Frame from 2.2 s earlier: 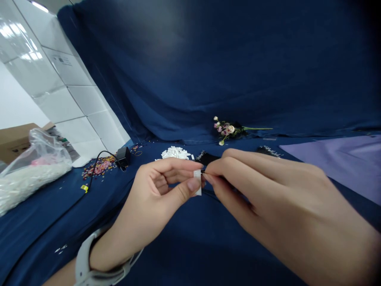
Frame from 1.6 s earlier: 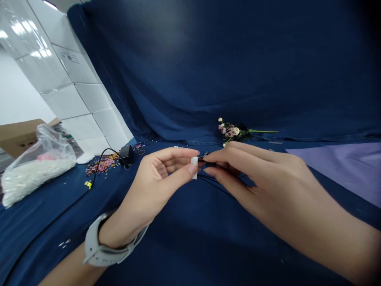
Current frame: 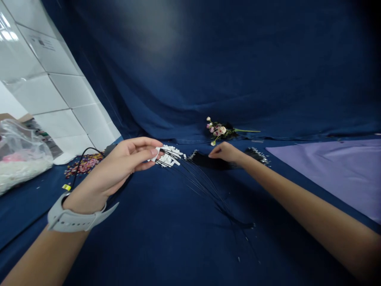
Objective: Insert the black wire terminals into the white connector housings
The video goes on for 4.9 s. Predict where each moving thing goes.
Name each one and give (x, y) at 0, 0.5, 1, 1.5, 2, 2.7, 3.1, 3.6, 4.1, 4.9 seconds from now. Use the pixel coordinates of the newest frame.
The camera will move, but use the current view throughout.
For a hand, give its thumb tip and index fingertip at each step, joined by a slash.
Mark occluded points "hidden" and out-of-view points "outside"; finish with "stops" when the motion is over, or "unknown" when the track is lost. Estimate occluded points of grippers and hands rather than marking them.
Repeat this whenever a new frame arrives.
white connector housing: (157, 154) (161, 155) (164, 153) (158, 154) (161, 157) (166, 163) (167, 165) (169, 165) (165, 163) (156, 151)
black wire with metal terminals: hidden (215, 129) (203, 136) (174, 153) (179, 156) (181, 161) (181, 162) (180, 162) (176, 161) hidden
left hand: (164, 148)/(165, 145) (167, 151)/(167, 147) (172, 152)/(170, 143) (170, 154)/(166, 143) (172, 158)/(169, 145) (176, 163)/(172, 151) (177, 166)/(174, 154) (178, 166)/(175, 153) (177, 166)/(172, 154) (165, 153)/(162, 144)
right hand: (208, 155)/(210, 156) (211, 133)/(213, 135) unknown

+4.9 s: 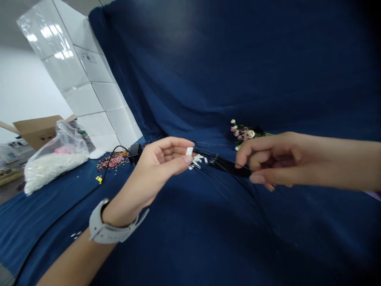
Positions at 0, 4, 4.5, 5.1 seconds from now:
white connector housing: (189, 153) (198, 169) stops
left hand: (199, 156)/(195, 147) (199, 171)/(200, 156) (200, 171)/(199, 156) (203, 168)/(201, 154)

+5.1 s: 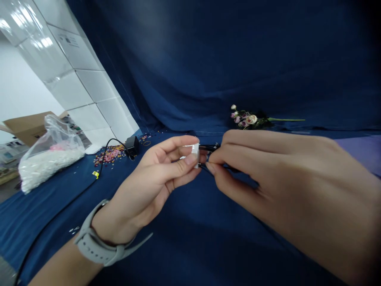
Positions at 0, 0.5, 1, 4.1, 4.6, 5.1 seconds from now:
white connector housing: (195, 154) (197, 154) (199, 157) (207, 167) (207, 167) (209, 168)
left hand: (200, 156)/(197, 139) (204, 156)/(200, 143) (201, 158)/(200, 141) (209, 171)/(210, 146) (212, 170)/(210, 146) (213, 167)/(211, 146)
right hand: (223, 161)/(230, 184) (219, 164)/(232, 187) (227, 162)/(232, 184) (236, 169)/(251, 193) unknown

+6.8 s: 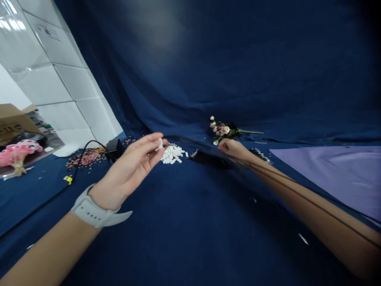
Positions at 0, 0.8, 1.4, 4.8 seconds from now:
white connector housing: (160, 145) (193, 139) hidden (199, 162)
black wire with metal terminals: (218, 146) (224, 131) (222, 141) hidden
left hand: (160, 145)/(161, 137) (206, 137)/(204, 133) (207, 146)/(207, 148) (217, 166)/(187, 157)
right hand: (216, 144)/(216, 143) (242, 131)/(226, 130) (232, 142)/(232, 142) unknown

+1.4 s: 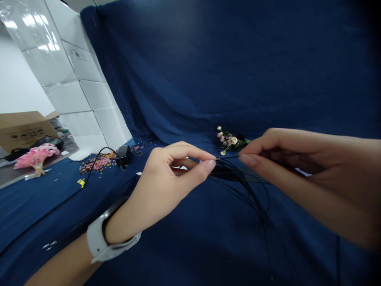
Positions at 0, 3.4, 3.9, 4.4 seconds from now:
white connector housing: hidden (210, 175) (206, 174) (187, 161)
black wire with metal terminals: (232, 156) hidden (212, 181) hidden
left hand: (218, 161)/(218, 162) (228, 180)/(199, 170) (220, 173)/(195, 164) (197, 156)/(192, 155)

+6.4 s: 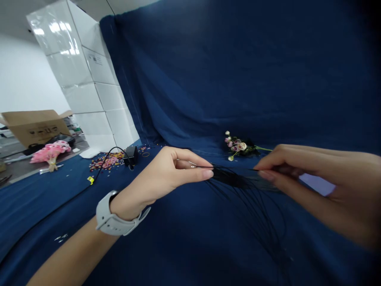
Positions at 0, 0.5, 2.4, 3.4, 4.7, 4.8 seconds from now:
white connector housing: hidden hidden (202, 176) (212, 178) stops
black wire with metal terminals: (249, 169) (231, 179) hidden hidden hidden hidden
black wire with metal terminals: hidden hidden (214, 221) (228, 187) (228, 194) (228, 194)
left hand: (215, 175)/(214, 171) (235, 180)/(237, 182) (214, 176)/(210, 173) (221, 176)/(219, 176) (225, 175)/(221, 172) (224, 176)/(219, 172)
right hand: (262, 171)/(263, 174) (237, 177)/(233, 179) (233, 239)/(225, 253) (237, 186)/(237, 195) (243, 203)/(235, 205) (242, 202)/(235, 205)

